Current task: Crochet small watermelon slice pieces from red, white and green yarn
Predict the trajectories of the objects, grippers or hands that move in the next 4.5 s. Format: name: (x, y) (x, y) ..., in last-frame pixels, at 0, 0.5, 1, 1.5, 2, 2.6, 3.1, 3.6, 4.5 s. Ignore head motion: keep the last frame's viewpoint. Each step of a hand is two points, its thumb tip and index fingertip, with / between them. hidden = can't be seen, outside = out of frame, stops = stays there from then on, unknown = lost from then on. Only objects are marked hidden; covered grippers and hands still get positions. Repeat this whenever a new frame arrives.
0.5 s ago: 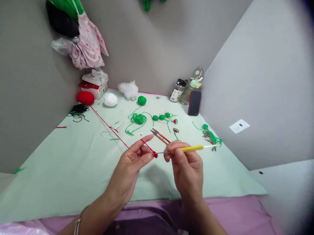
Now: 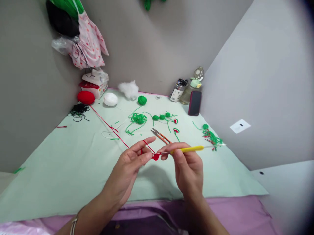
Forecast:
yellow-handled crochet hook: (188, 149) (193, 153) (188, 156) (196, 169) (194, 171) (181, 169) (188, 150) (196, 160) (189, 152)
small red crochet piece: (156, 157) (154, 153) (160, 156) (155, 154) (156, 151) (156, 155) (154, 156) (156, 155) (163, 155)
left hand: (155, 150)/(154, 138) (155, 150)/(153, 138) (159, 152)/(155, 137) (153, 146)/(146, 132) (155, 148)/(150, 137) (158, 152)/(145, 132) (154, 150)/(150, 136) (157, 151)/(155, 139) (161, 158)/(159, 142)
right hand: (174, 149)/(165, 151) (176, 151)/(167, 152) (169, 152)/(161, 152) (175, 160)/(165, 157) (177, 160)/(166, 156) (163, 157)/(155, 153) (176, 149)/(165, 152) (178, 155)/(167, 155) (173, 151)/(166, 152)

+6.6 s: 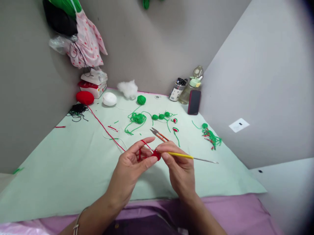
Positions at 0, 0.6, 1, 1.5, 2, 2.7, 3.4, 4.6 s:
yellow-handled crochet hook: (180, 155) (178, 153) (178, 155) (179, 158) (179, 167) (178, 162) (177, 157) (175, 155)
left hand: (160, 154)/(155, 139) (149, 150)/(150, 139) (155, 153)/(154, 140) (153, 154)/(153, 140) (154, 155)/(153, 141) (153, 152)/(153, 139) (149, 152)/(151, 138) (134, 144)/(138, 135)
right hand: (161, 154)/(155, 153) (159, 153)/(164, 152) (157, 153)/(162, 152) (155, 154)/(161, 153) (156, 156)/(156, 157) (155, 155)/(159, 155) stops

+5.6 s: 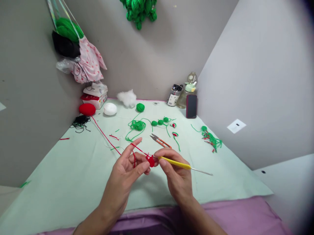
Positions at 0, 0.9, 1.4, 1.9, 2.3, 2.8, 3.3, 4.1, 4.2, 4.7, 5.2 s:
yellow-handled crochet hook: (177, 163) (179, 178) (182, 160) (179, 180) (182, 170) (187, 170) (184, 194) (178, 190) (184, 176) (180, 165) (182, 178)
small red crochet piece: (151, 161) (151, 164) (148, 166) (147, 165) (147, 170) (150, 169) (148, 166) (148, 168) (146, 164) (151, 166) (149, 165)
left hand: (149, 157)/(138, 138) (153, 161)/(146, 143) (147, 156)/(146, 144) (147, 159)/(140, 142) (142, 153)/(140, 139) (143, 155)/(140, 144) (148, 160)/(145, 144) (147, 161)/(146, 145) (145, 159)/(144, 142) (150, 161)/(145, 142) (149, 159)/(147, 145)
right hand: (159, 158)/(156, 156) (156, 165)/(151, 162) (166, 162)/(157, 163) (158, 171)/(147, 171) (162, 168)/(152, 170) (167, 167)/(155, 168) (158, 177)/(148, 176) (158, 173)/(148, 168) (163, 169)/(155, 165) (161, 162)/(153, 162) (161, 165)/(154, 163)

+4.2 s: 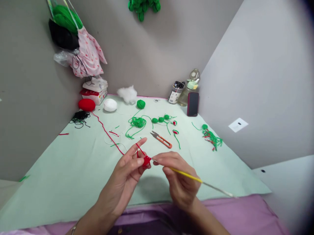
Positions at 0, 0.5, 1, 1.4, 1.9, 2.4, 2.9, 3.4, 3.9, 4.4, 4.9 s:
yellow-handled crochet hook: (185, 174) (182, 163) (184, 175) (185, 158) (182, 173) (181, 173) (159, 191) (179, 163) (181, 153) (184, 150) (177, 151)
left hand: (146, 156)/(144, 139) (150, 158)/(145, 139) (150, 156)/(147, 141) (147, 154)/(147, 144) (151, 156)/(151, 146) (150, 155)/(147, 141) (149, 155)/(145, 140) (152, 156)/(150, 144) (147, 153)/(146, 145) (147, 154)/(148, 145) (149, 154)/(151, 143)
right hand: (164, 167)/(156, 162) (162, 159)/(154, 159) (162, 163)/(155, 160) (171, 156)/(164, 158) (164, 161)/(155, 158) (158, 160)/(151, 159) (153, 170)/(141, 167) (157, 160)/(150, 158) (170, 152)/(163, 154) (174, 149)/(165, 153) (168, 151)/(158, 156)

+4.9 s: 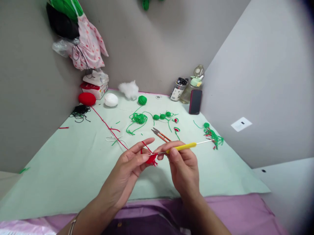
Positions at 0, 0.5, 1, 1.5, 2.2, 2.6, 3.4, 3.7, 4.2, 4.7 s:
yellow-handled crochet hook: (182, 148) (189, 155) (177, 173) (169, 181) (183, 149) (177, 179) (191, 159) (175, 177) (176, 170) (185, 174)
left hand: (152, 150)/(154, 139) (152, 150)/(152, 140) (152, 148)/(152, 139) (155, 152)/(151, 136) (155, 153)/(154, 137) (152, 152)/(152, 139) (151, 150)/(152, 140) (153, 151)/(148, 136) stops
right hand: (172, 148)/(161, 152) (173, 152)/(163, 152) (159, 159)/(152, 154) (158, 158)/(148, 155) (170, 150)/(161, 152) (160, 161)/(150, 156) (173, 153)/(165, 152) (158, 158)/(150, 155) (161, 156)/(152, 154) (163, 163)/(153, 158)

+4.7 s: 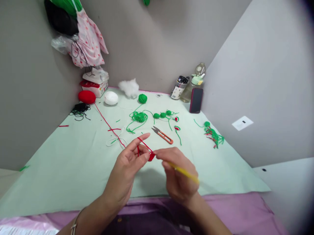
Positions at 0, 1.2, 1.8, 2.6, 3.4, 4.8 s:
yellow-handled crochet hook: (184, 172) (181, 168) (175, 178) (187, 154) (184, 151) (182, 152)
left hand: (152, 149)/(148, 134) (156, 150)/(150, 133) (158, 154)/(151, 135) (155, 152)/(155, 139) (156, 150)/(152, 137) (155, 150)/(152, 138)
right hand: (162, 162)/(153, 156) (161, 156)/(154, 153) (159, 157)/(153, 153) (172, 152)/(163, 152) (169, 150)/(161, 151) (169, 149)/(162, 149)

